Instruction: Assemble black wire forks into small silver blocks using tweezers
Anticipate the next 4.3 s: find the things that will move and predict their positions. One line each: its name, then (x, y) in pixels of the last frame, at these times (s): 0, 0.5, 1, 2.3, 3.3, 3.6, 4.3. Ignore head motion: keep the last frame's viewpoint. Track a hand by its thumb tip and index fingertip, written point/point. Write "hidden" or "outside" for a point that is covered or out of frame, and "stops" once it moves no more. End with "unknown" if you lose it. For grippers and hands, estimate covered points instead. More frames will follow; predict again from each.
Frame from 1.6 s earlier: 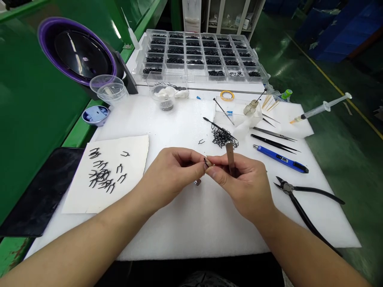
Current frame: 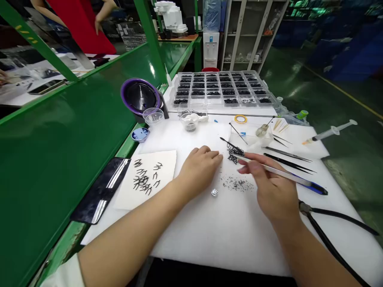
long silver tweezers: (276, 171) (279, 168) (272, 170) (266, 181) (260, 185) (259, 194) (269, 174)
small silver block: (214, 192) (214, 192) hidden (221, 187) (220, 186) (220, 182) (220, 180)
left hand: (214, 162)/(220, 158) (209, 165)/(210, 173) unknown
right hand: (254, 160)/(247, 158) (247, 162)/(249, 158) (248, 176)/(247, 174) (235, 184)/(235, 184) (231, 187)/(230, 185) (230, 186)/(229, 189) (239, 174)/(239, 171)

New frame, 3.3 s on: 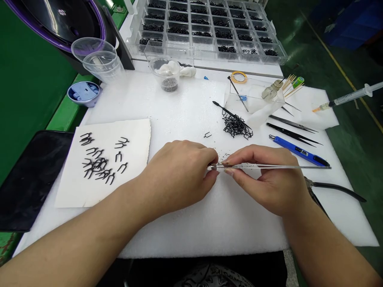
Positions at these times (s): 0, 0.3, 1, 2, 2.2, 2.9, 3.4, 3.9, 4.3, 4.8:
long silver tweezers: (272, 167) (272, 179) (284, 151) (274, 148) (274, 148) (270, 148) (268, 148) (266, 149) stops
left hand: (214, 169)/(213, 169) (214, 165)/(218, 166) (210, 162)/(217, 160) (213, 167)/(216, 161) (215, 166)/(217, 161) (213, 167)/(217, 163) stops
right hand: (229, 169)/(228, 167) (228, 169)/(228, 173) (239, 152)/(240, 148) (239, 152)/(239, 151) (239, 151)/(238, 151) (238, 149)/(237, 151) (236, 149)/(236, 150) stops

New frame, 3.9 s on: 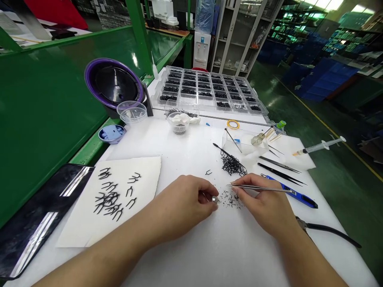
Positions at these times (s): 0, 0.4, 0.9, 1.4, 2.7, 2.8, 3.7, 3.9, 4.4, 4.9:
long silver tweezers: (260, 188) (261, 189) (259, 188) (256, 189) (262, 187) (263, 187) (279, 201) (274, 203) (272, 204) (270, 206)
small silver block: (215, 199) (215, 200) (215, 199) (214, 199) (216, 200) (217, 200) (216, 192) stops
left hand: (216, 204)/(219, 201) (219, 203)/(220, 201) (217, 202)/(220, 201) (217, 202)/(218, 201) (221, 204)/(222, 202) (220, 204)/(221, 202) (220, 196)/(221, 192) stops
right hand: (236, 188)/(234, 188) (235, 188)/(234, 188) (235, 187)/(233, 188) (236, 186)/(233, 189) (236, 185)/(234, 183) (236, 185)/(234, 183) (235, 197)/(237, 194) (231, 201)/(234, 195) (229, 201)/(231, 198) (229, 201)/(230, 198)

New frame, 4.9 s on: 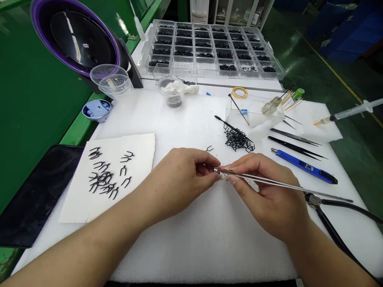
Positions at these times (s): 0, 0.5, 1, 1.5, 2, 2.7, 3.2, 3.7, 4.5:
long silver tweezers: (281, 185) (285, 199) (283, 165) (271, 168) (272, 168) (281, 173) (281, 164) (272, 163) (284, 178)
right hand: (230, 179)/(231, 175) (232, 183)/(232, 180) (245, 162)/(246, 161) (239, 165)/(238, 163) (238, 165)/(237, 162) (238, 168)/(239, 166) (241, 163)/(242, 162) (238, 163)/(237, 162) (232, 177)/(233, 174)

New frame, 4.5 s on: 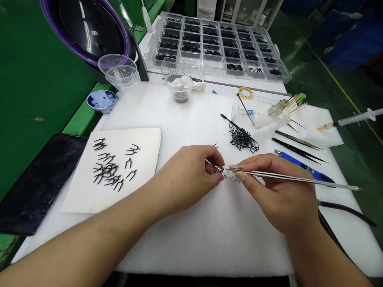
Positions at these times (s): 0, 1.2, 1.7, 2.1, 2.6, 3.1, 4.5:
long silver tweezers: (290, 178) (271, 170) (270, 170) (273, 170) (281, 178) (277, 176) (272, 168)
small silver block: (220, 169) (216, 163) (214, 163) (215, 162) (216, 164) (216, 165) (214, 160)
left hand: (225, 175)/(223, 172) (220, 165)/(219, 165) (217, 163)/(219, 164) (219, 167)/(219, 164) (219, 169)/(219, 166) (220, 169)/(220, 168) (214, 165)/(218, 163)
right hand: (237, 175)/(240, 172) (238, 169)/(234, 166) (238, 169)/(235, 167) (238, 169)/(235, 167) (233, 172)/(232, 168) (230, 171)/(228, 165) (238, 168)/(236, 167)

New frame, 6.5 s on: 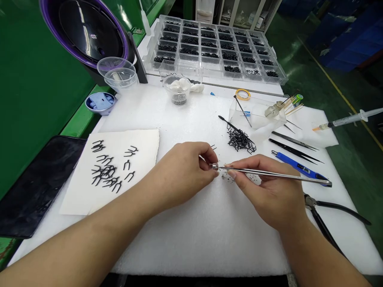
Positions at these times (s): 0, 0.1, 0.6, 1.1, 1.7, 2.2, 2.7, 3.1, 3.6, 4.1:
long silver tweezers: (274, 175) (278, 172) (279, 166) (294, 155) (300, 157) (302, 158) (301, 158) (301, 159) (304, 174) (288, 176)
small silver block: (215, 166) (214, 165) (214, 165) (214, 167) (214, 168) (213, 167) (213, 167) (213, 167) (222, 173) (222, 174)
left hand: (219, 172)/(216, 168) (219, 171)/(216, 168) (218, 170)/(220, 166) (219, 172)/(216, 168) (221, 173)/(214, 169) (221, 173)/(214, 169) (219, 174)/(214, 169) (220, 173)/(213, 168) (225, 178)/(220, 174) (229, 177)/(222, 175)
right hand: (230, 172)/(229, 169) (235, 170)/(235, 167) (241, 167)/(241, 166) (256, 162)/(259, 161) (268, 169)/(271, 170) (268, 169)/(271, 170) (267, 169)/(270, 171) (267, 169)/(271, 172) (245, 174)/(251, 173) (237, 176)/(240, 176)

